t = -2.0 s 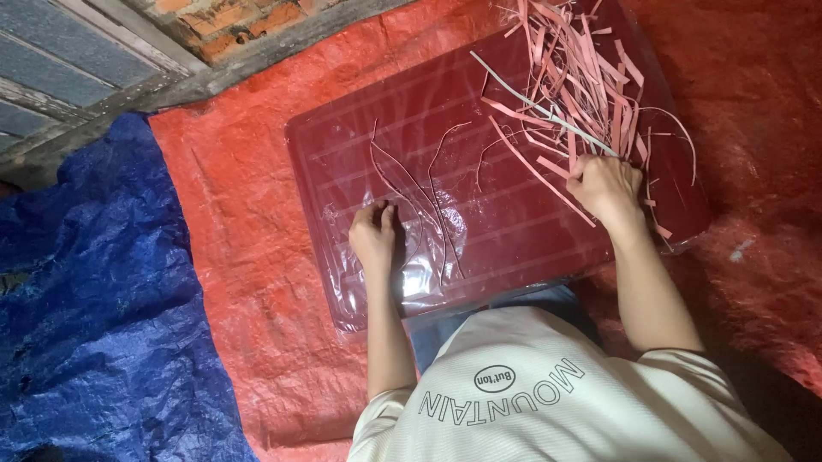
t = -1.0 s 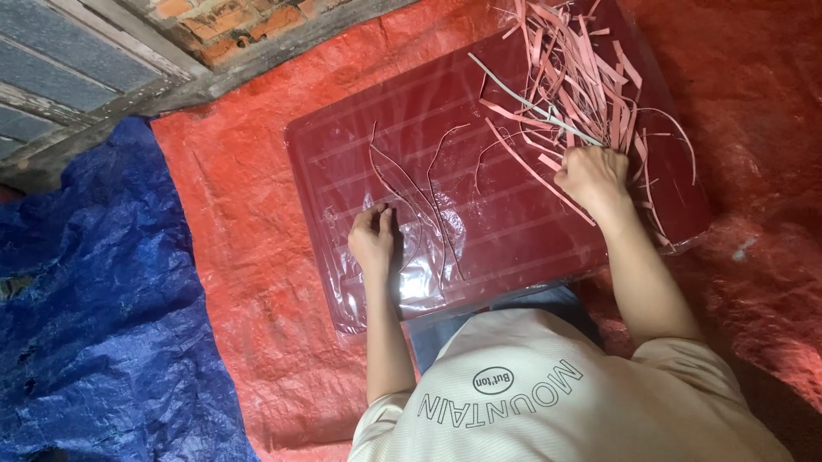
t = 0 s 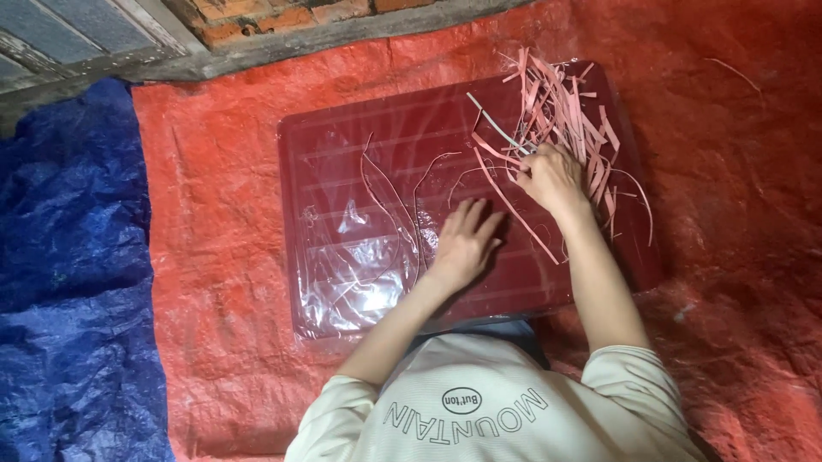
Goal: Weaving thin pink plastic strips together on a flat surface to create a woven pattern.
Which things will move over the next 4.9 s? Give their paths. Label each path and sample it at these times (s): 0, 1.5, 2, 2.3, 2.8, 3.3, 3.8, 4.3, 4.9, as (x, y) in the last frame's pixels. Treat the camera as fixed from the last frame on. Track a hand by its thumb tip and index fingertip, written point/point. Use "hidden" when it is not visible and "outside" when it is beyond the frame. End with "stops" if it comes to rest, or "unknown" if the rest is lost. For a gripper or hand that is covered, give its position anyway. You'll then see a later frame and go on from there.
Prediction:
short flat pink plastic strip: hidden hidden hidden hidden hidden (585, 97) (594, 97) (617, 100) (582, 148)
long white plastic strip: (520, 148) (524, 166) stops
left hand: (500, 241)/(500, 215) (521, 221)/(518, 193) (485, 217)/(483, 194) (499, 236)/(499, 210) (498, 244)/(501, 219) (504, 224)/(505, 199) (561, 202)/(565, 160) (585, 175)/(585, 133) (468, 162)/(476, 152)
right hand: (521, 174)/(524, 170) (598, 143)/(601, 142) (544, 217)/(549, 213) (564, 174)/(566, 175) (572, 132)/(576, 129) (611, 130)/(610, 129) (616, 117)/(616, 116) (627, 118)/(630, 120) (576, 169)/(581, 168)

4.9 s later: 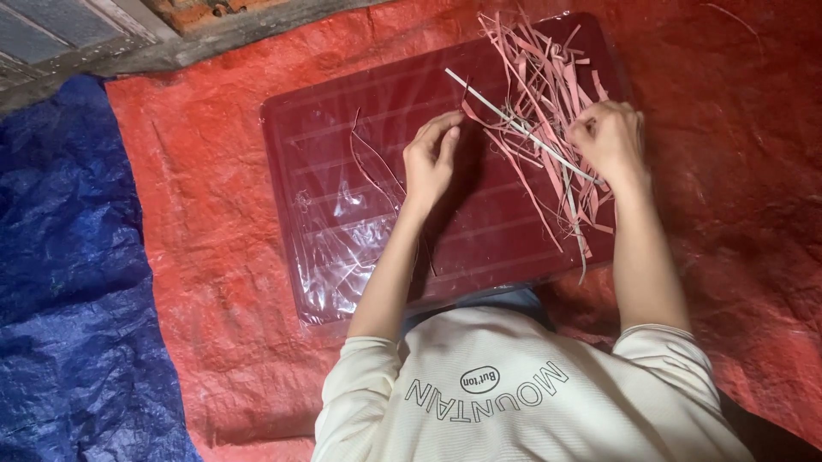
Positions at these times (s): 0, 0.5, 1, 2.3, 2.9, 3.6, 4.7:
short flat pink plastic strip: (574, 105) (555, 77) (607, 73) (621, 167) (619, 186) (529, 182) (469, 183)
left hand: (455, 130)/(463, 118) (404, 178)/(409, 168) (421, 186)/(423, 173) (391, 197)/(391, 185) (387, 195)/(389, 185) (501, 221)/(502, 207) (466, 222)/(462, 207)
right hand: (570, 129)/(575, 127) (565, 131)/(566, 127) (600, 115)/(599, 103) (631, 167)/(639, 167) (616, 213)/(622, 216) (522, 205)/(521, 185) (540, 172)/(544, 175)

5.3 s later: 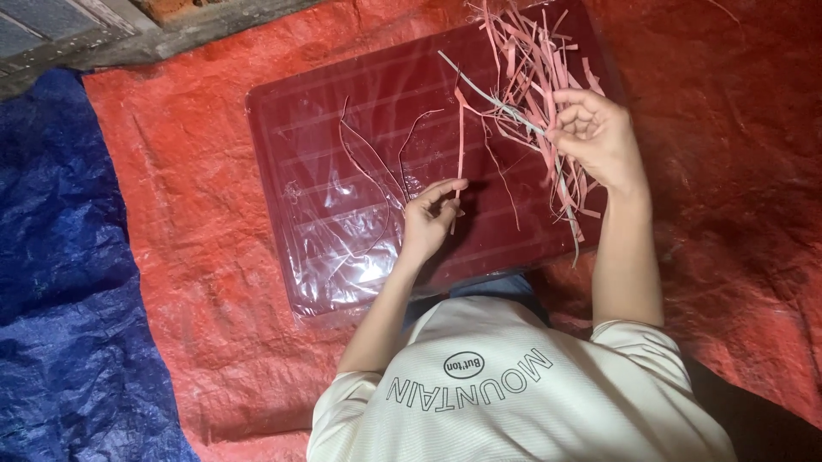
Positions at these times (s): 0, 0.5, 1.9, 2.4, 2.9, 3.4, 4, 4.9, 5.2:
short flat pink plastic strip: (461, 160) (516, 145) (412, 157) (424, 182) stops
flat pink plastic strip: (551, 122) (551, 122) (433, 170) (438, 175) (435, 171) stops
left hand: (456, 201)/(463, 183) (521, 187)/(526, 166) (433, 200)/(426, 179) (432, 207)/(417, 176) (405, 192)/(379, 166) (394, 191)/(377, 173) (398, 197)/(384, 177) (402, 203)/(392, 176) (404, 206)/(393, 175)
right hand: (549, 139)/(554, 96) (550, 120)/(549, 109) (434, 161)/(431, 145) (429, 170)/(422, 165) (416, 193)/(419, 170) stops

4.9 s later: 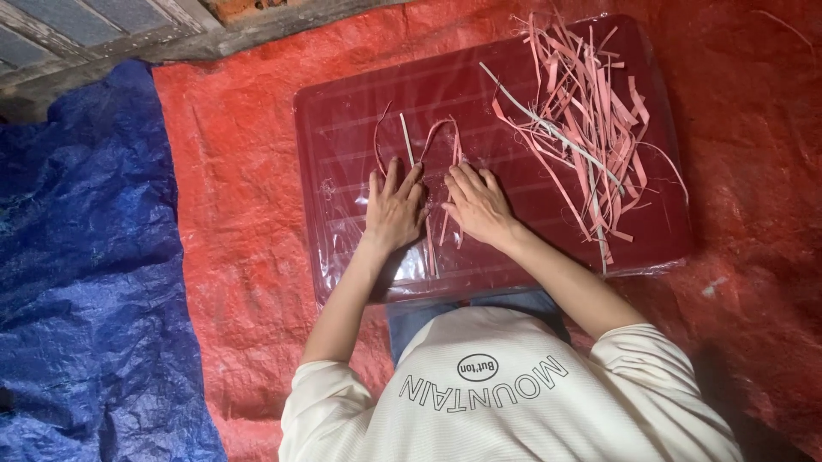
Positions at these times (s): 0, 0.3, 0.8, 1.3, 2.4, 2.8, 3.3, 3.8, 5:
thin white plastic strip: (416, 190) (420, 191) (426, 192) (424, 193) (430, 194) stops
long curved pink plastic strip: (423, 186) (425, 186) (431, 186) (435, 187) (435, 187) (435, 187) (435, 187) (438, 187) (442, 190)
left hand: (427, 211)/(421, 184) (430, 214)/(422, 183) (440, 215)/(430, 178) (439, 216)/(429, 178) (399, 192)/(402, 169) (420, 225)/(414, 201) (421, 219)/(419, 205) (411, 192)/(410, 195) (454, 209)/(446, 182)
right hand: (444, 205)/(447, 176) (444, 207)/(442, 180) (444, 210)/(435, 187) (445, 214)/(438, 191) (439, 221)/(437, 192) (440, 220)/(438, 192) (440, 220)/(438, 192) (440, 220)/(438, 192) (447, 224)/(443, 177)

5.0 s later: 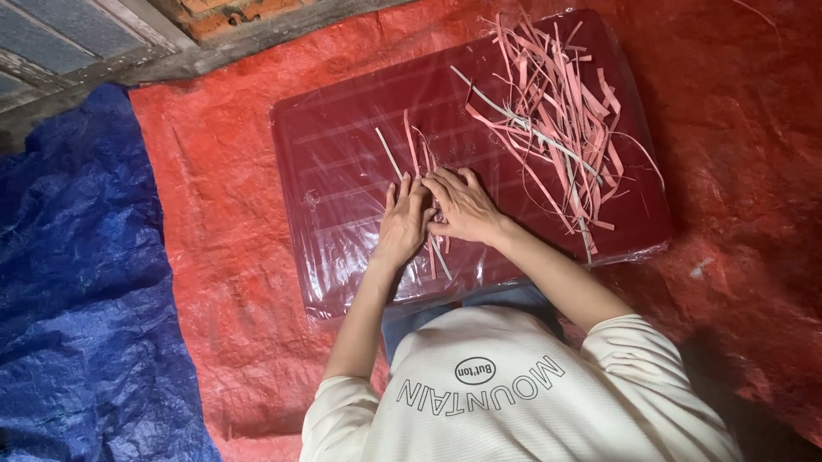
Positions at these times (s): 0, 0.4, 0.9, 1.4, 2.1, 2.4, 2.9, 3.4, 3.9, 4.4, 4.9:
long white plastic strip: (520, 124) (520, 124) (520, 124) (520, 124) (520, 124) (520, 124) (520, 124) (526, 106) (497, 151) stops
left hand: (436, 212)/(427, 186) (439, 219)/(440, 206) (439, 216)/(446, 198) (435, 216)/(442, 195) stops
right hand: (430, 227)/(423, 181) (430, 234)/(418, 180) (533, 113)/(541, 99) (575, 102)/(569, 101) (565, 124)/(572, 115) (546, 77)/(541, 80) (538, 65)/(531, 63) (557, 40)/(548, 38) (567, 31)/(565, 9) (565, 34)/(562, 6) (529, 85)/(525, 88)

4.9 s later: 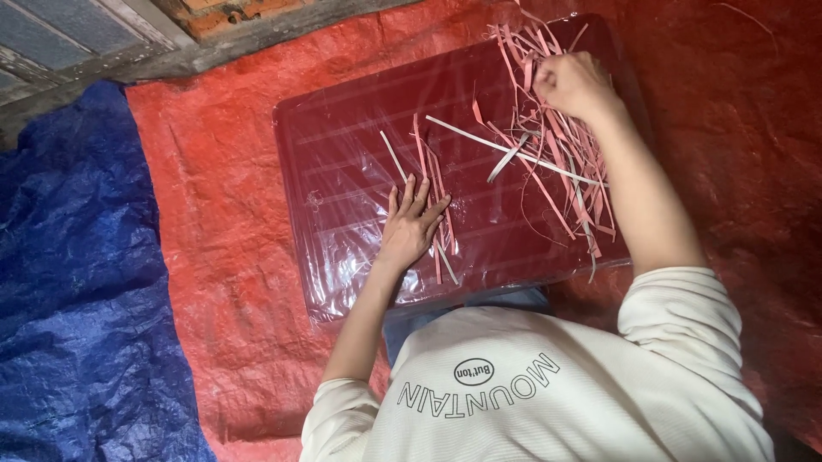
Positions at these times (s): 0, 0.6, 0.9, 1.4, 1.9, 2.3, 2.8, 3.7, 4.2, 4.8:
bent pink plastic strip: hidden (511, 48) (513, 46) (452, 195) stops
left hand: (442, 218)/(448, 196) (441, 219)/(447, 197) (440, 218)/(446, 196) (441, 217)/(448, 199) (440, 216)/(445, 198) (440, 216)/(440, 195) (441, 221)/(440, 196) (438, 231)/(422, 186) (438, 228)/(426, 186) (447, 232)/(435, 193)
right hand: (540, 87)/(535, 90) (507, 40)/(504, 31) (526, 19)/outside (452, 188)/(443, 171) (447, 184)/(440, 160) (445, 186)/(439, 172) (444, 186)/(433, 172) (435, 203)/(431, 176) stops

